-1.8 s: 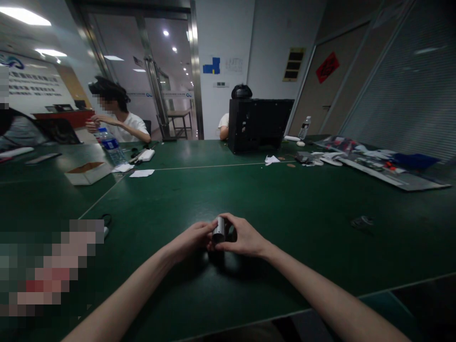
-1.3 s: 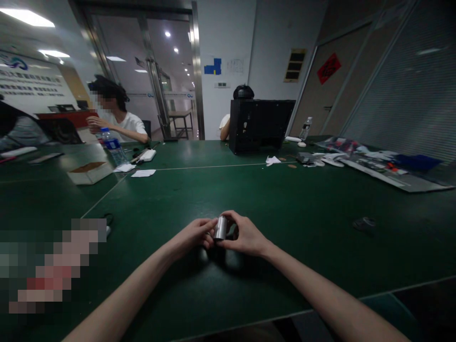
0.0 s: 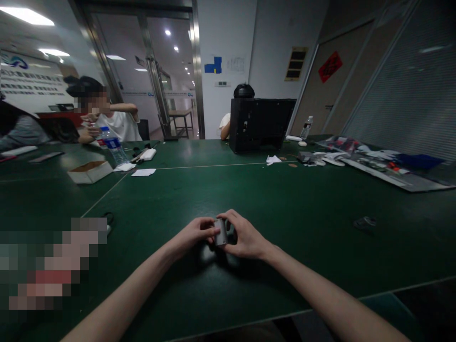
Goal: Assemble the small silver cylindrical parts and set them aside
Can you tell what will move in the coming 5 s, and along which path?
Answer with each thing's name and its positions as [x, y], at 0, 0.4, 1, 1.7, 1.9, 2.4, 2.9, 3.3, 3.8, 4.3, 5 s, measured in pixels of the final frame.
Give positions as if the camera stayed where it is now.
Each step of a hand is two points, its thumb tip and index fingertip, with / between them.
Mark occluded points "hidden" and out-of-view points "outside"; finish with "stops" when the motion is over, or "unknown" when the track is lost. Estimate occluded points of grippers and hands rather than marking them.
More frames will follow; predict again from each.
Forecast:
left hand: [221, 232]/[224, 229] [221, 228]/[224, 226] [220, 224]/[220, 221] [219, 221]/[219, 222] [220, 224]/[219, 221] [221, 230]/[221, 222] [221, 231]/[222, 227] [222, 235]/[223, 225] [222, 235]/[224, 226] [223, 235]/[225, 225] [223, 233]/[228, 231]

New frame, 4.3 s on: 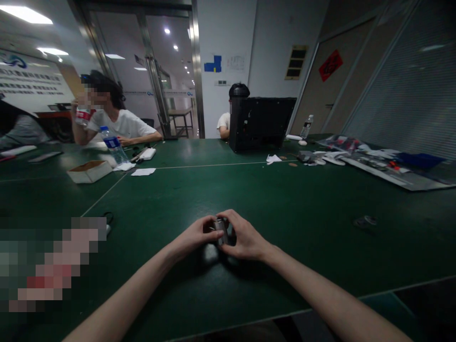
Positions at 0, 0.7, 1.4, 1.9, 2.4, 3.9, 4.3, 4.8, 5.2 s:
left hand: [223, 234]/[225, 225] [223, 233]/[228, 231] [223, 229]/[226, 230] [222, 229]/[226, 229] [221, 227]/[226, 228] [221, 230]/[223, 225] [221, 228]/[227, 226] [222, 225]/[226, 227] [219, 220]/[221, 227]
right hand: [223, 247]/[217, 220] [222, 247]/[217, 220] [223, 242]/[219, 217] [221, 246]/[217, 217] [221, 244]/[217, 215] [221, 244]/[217, 216] [222, 244]/[217, 215] [222, 241]/[220, 216] [221, 227]/[219, 219]

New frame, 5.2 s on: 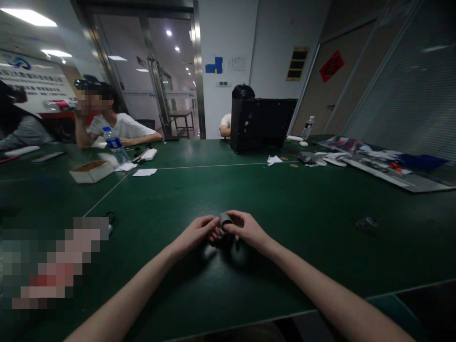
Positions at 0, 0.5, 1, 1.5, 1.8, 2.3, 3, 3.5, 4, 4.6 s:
silver metal cylinder: [224, 223] [223, 225] [224, 222] [222, 221] [222, 218] [221, 218] [223, 225] [221, 220] [216, 216] [218, 217]
left hand: [221, 220]/[222, 227] [219, 232]/[223, 220] [218, 228]/[222, 220] [217, 228]/[222, 220] [217, 228]/[220, 220] [217, 228]/[220, 221] [217, 230]/[222, 221] [217, 230]/[221, 211] [215, 224]/[215, 207] [218, 223]/[211, 214]
right hand: [223, 227]/[221, 220] [223, 226]/[220, 227] [226, 233]/[219, 225] [225, 238]/[218, 224] [226, 241]/[218, 226] [226, 239]/[219, 227] [225, 237]/[220, 223] [223, 237]/[219, 228] [225, 232]/[220, 223] [227, 223]/[226, 220]

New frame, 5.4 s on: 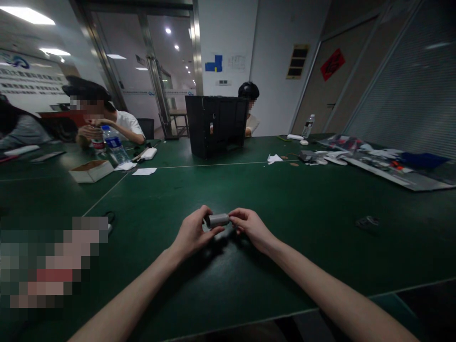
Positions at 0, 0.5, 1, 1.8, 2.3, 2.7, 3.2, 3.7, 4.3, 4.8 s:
silver metal cylinder: [219, 219] [217, 222] [220, 225] [222, 228] [222, 229] [222, 229] [223, 228] [222, 228] [222, 231] [223, 236]
left hand: [221, 228]/[213, 220] [221, 228]/[214, 224] [224, 232]/[216, 229] [224, 237]/[222, 230] [224, 238]/[224, 230] [225, 239]/[223, 230] [224, 237]/[223, 229] [221, 236]/[223, 228] [225, 236]/[225, 230] [225, 229]/[231, 237]

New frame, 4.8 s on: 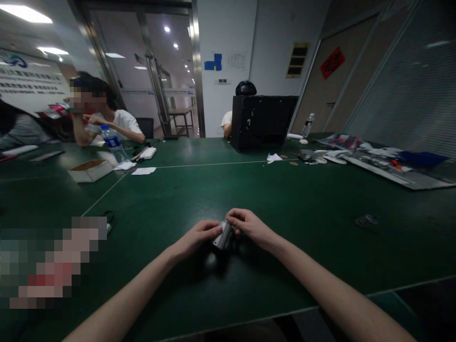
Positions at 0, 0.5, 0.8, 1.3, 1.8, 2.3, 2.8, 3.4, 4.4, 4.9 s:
left hand: [224, 228]/[230, 237] [222, 226]/[227, 234] [221, 224]/[227, 233] [222, 222]/[226, 235] [222, 222]/[227, 236] [225, 228]/[233, 235] [227, 238]/[230, 230] [225, 243]/[228, 229] stops
right hand: [226, 220]/[227, 224] [226, 220]/[227, 224] [226, 220]/[226, 221] [227, 219]/[227, 223] [227, 218]/[227, 224] [226, 220]/[226, 221] [227, 224]/[227, 219] [226, 230]/[225, 222] [223, 230]/[221, 230] [224, 230]/[222, 230]

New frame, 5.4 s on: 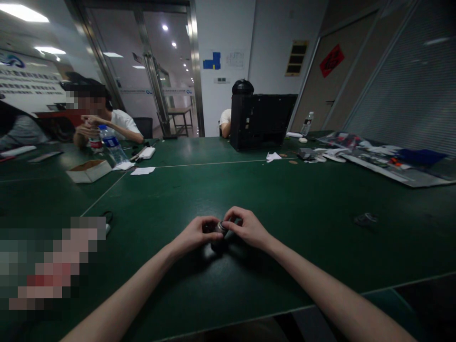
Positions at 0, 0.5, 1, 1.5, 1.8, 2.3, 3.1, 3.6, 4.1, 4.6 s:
left hand: [224, 236]/[225, 230] [223, 229]/[225, 235] [222, 230]/[225, 237] [222, 229]/[225, 238] [223, 229]/[224, 240] [221, 227]/[224, 239] [218, 224]/[223, 230] [218, 224]/[223, 230] [221, 226]/[224, 231] [223, 232]/[223, 227]
right hand: [223, 224]/[225, 224] [224, 220]/[227, 226] [224, 220]/[231, 232] [223, 220]/[231, 234] [224, 220]/[231, 232] [225, 221]/[229, 230] [224, 221]/[226, 223] [224, 222]/[223, 221] [225, 222]/[223, 221] [224, 223]/[226, 223]

